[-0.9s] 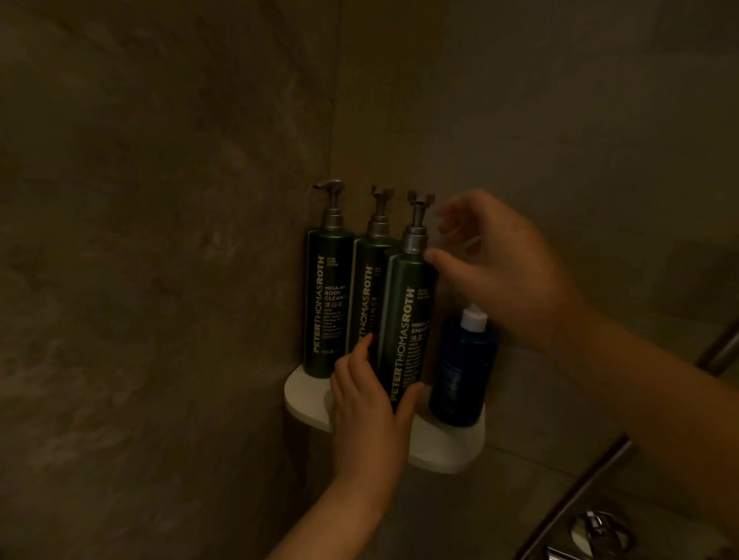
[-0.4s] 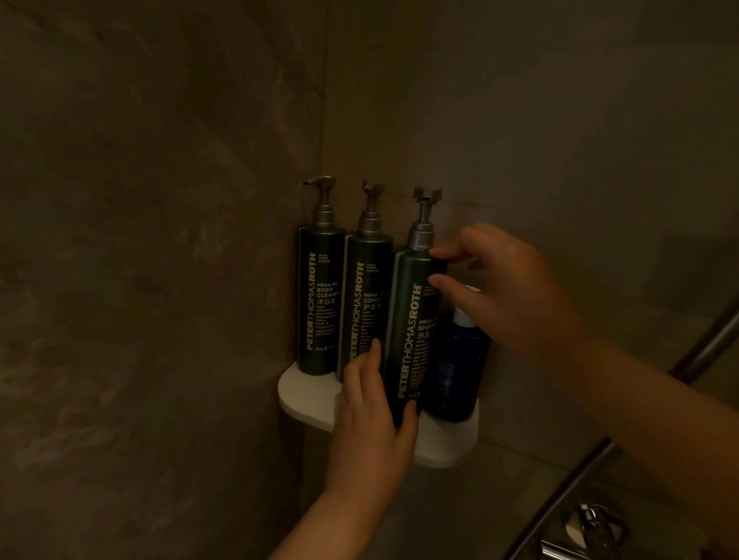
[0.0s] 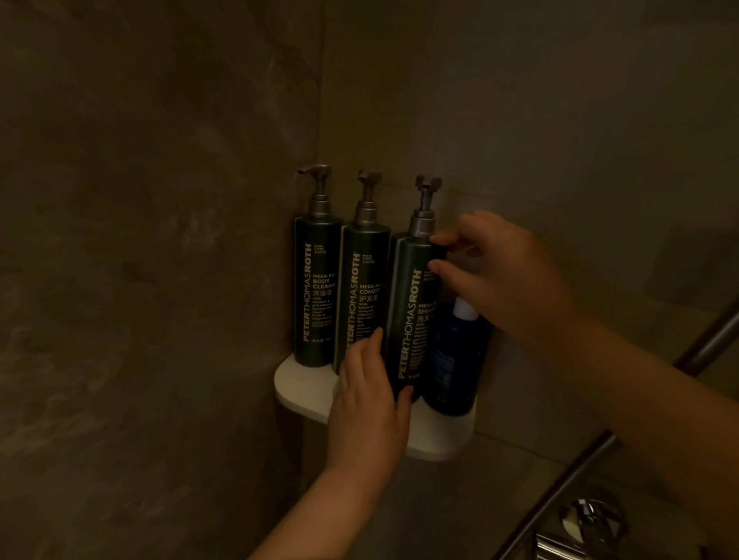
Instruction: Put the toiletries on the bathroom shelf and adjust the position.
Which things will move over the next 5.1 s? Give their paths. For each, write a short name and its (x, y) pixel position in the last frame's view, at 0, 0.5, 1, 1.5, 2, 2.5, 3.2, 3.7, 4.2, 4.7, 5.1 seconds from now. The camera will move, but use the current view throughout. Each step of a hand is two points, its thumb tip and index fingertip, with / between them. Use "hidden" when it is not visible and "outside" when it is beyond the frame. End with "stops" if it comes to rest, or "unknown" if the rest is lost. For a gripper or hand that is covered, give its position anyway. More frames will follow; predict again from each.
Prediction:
blue bottle with white pump: (456, 356) (456, 356) (456, 356) (453, 356) (443, 373) (442, 376) (433, 374) stops
left hand: (413, 382)/(381, 322) (406, 378)/(384, 318) (409, 384)/(385, 323) (447, 404)/(428, 347) (456, 406)/(418, 335) (456, 409)/(419, 341) (467, 417)/(414, 370) (443, 407)/(415, 352) (457, 420)/(410, 376) (436, 418)/(406, 357) (444, 420)/(409, 358)
right hand: (432, 262)/(437, 246) (429, 253)/(431, 238) (471, 244)/(454, 234) (463, 286)/(457, 284) (460, 302)/(440, 293) (464, 308)/(447, 298) (455, 308)/(439, 297) (450, 311)/(437, 300) stops

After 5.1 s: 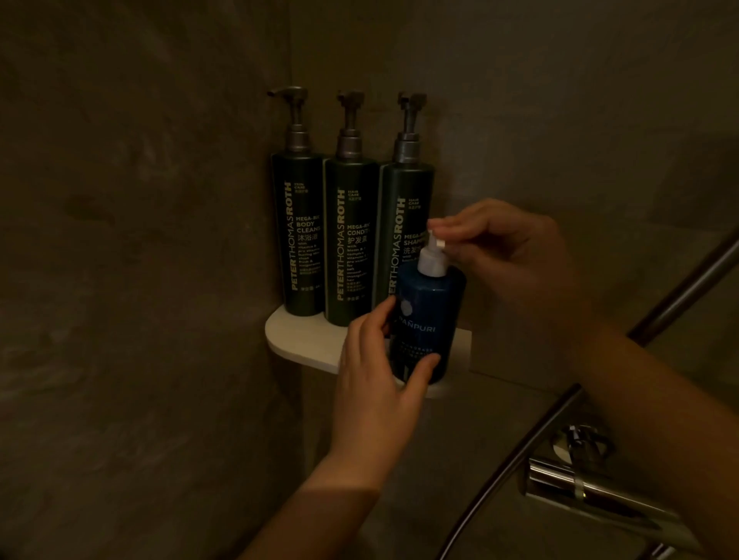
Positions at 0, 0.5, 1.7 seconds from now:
blue bottle with white pump: (426, 315) (426, 314) (449, 289)
left hand: (438, 358)/(401, 297) (422, 377)/(403, 316) (460, 379)/(441, 312)
right hand: (443, 246)/(435, 233) (434, 335)/(458, 270) (446, 313)/(476, 255)

